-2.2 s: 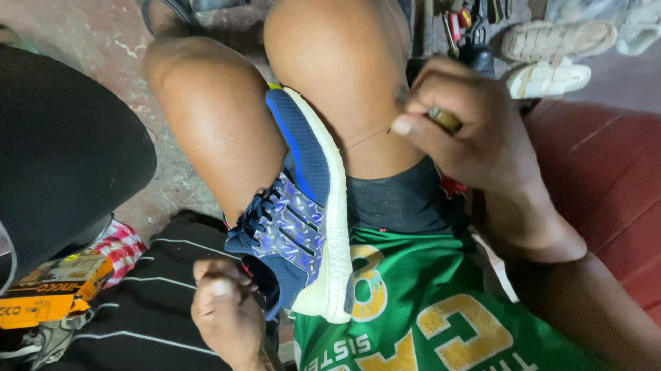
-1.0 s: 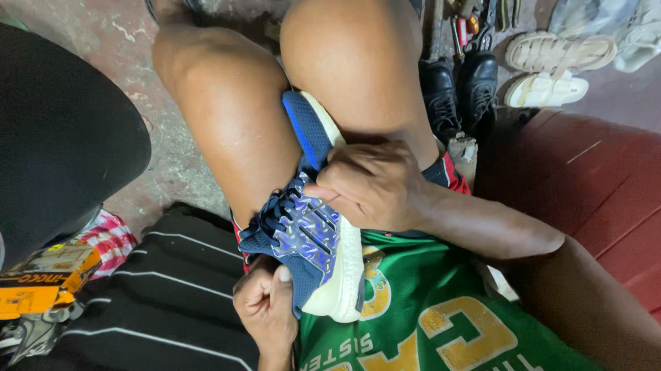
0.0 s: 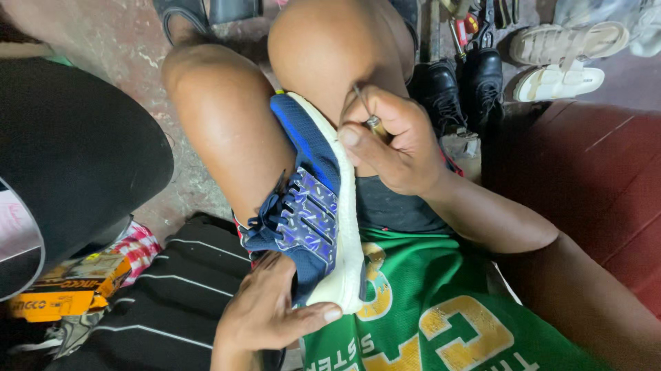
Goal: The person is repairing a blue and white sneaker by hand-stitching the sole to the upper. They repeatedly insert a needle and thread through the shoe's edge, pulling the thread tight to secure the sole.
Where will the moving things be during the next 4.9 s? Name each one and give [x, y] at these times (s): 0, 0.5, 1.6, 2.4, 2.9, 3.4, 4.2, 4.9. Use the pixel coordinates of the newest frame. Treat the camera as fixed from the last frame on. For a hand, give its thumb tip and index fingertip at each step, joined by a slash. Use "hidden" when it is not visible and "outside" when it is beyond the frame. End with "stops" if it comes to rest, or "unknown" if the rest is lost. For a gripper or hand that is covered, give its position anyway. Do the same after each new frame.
blue and white sneaker: [312, 209] [301, 198] [295, 248] [319, 213] [317, 206] [319, 203] [315, 201] [311, 208]
stitching awl: [374, 124] [392, 94] [314, 230] [355, 155] [348, 153] hidden hidden hidden
dark stitching thread: [345, 108] [329, 133] [313, 244] hidden hidden hidden hidden hidden
left hand: [338, 306]/[315, 249] [306, 267]/[303, 202] [255, 344]/[294, 248] [339, 291]/[329, 232] [350, 270]/[335, 222] [359, 275]/[336, 215] [350, 256]/[341, 220] [192, 278]/[168, 271]
right hand: [347, 133]/[355, 142] [372, 104]/[362, 112] [357, 222]/[315, 216] [387, 151]/[357, 146] [385, 152]/[351, 141] [388, 152]/[353, 145] [356, 144]/[352, 145] [365, 149]/[359, 143]

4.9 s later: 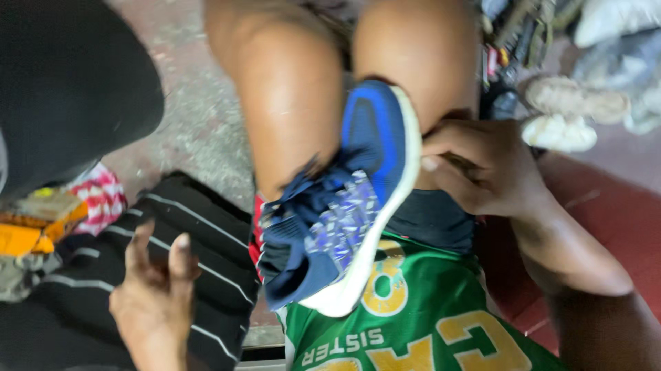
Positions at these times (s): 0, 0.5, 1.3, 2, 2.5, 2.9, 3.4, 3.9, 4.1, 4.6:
blue and white sneaker: [346, 204] [356, 198] [359, 182] [371, 169] [361, 164] [356, 176] [347, 177] [342, 174] [340, 174] [324, 179]
left hand: [183, 249]/[153, 235] [273, 239]/[263, 231] [294, 256]/[302, 257] [368, 200]/[380, 178] [356, 185]/[365, 165] [354, 192]/[363, 173] [354, 195]/[360, 175] [344, 197]/[346, 177] [342, 198]/[343, 179] [307, 247]/[309, 228]
right hand: [425, 157]/[422, 149] [435, 140]/[434, 137] [461, 181]/[455, 171] [481, 167]/[474, 160] [479, 167]/[471, 156] [479, 170]/[467, 162] [466, 165]/[459, 160] [453, 156]/[469, 142] [435, 160]/[485, 138] [480, 129]/[542, 115]

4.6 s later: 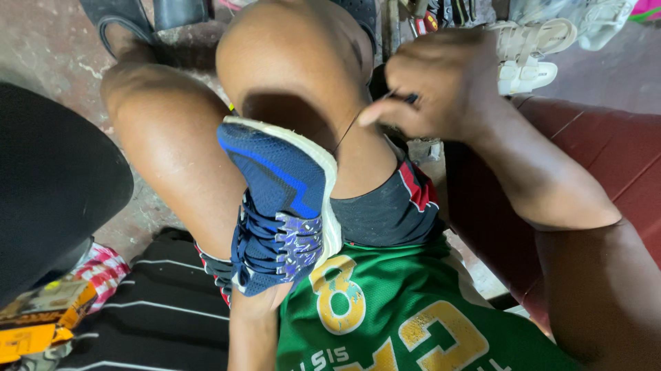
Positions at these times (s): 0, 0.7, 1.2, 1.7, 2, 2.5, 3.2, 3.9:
blue and white sneaker: [281, 201] [239, 173] [259, 181] [246, 180] [239, 179] [243, 175] [227, 172] [266, 203]
stitching awl: [405, 99] [385, 145] [349, 168] [403, 193] [360, 193] [352, 193] [343, 193] [336, 148]
dark stitching thread: [346, 132] [351, 157] [319, 183] [344, 209] [317, 218] [314, 167] [309, 92] [326, 128]
left hand: [285, 270]/[282, 252] [327, 194]/[327, 166] [293, 213]/[272, 194] [324, 214]/[322, 155] [334, 214]/[307, 150] [339, 213]/[305, 143] [317, 220]/[288, 176] [254, 263]/[233, 263]
right hand: [363, 128]/[419, 92] [352, 175]/[405, 144] [320, 171]/[311, 160] [362, 207]/[364, 200] [320, 208]/[321, 195] [326, 181]/[330, 175] [352, 179]/[337, 160] [297, 175]/[300, 121]

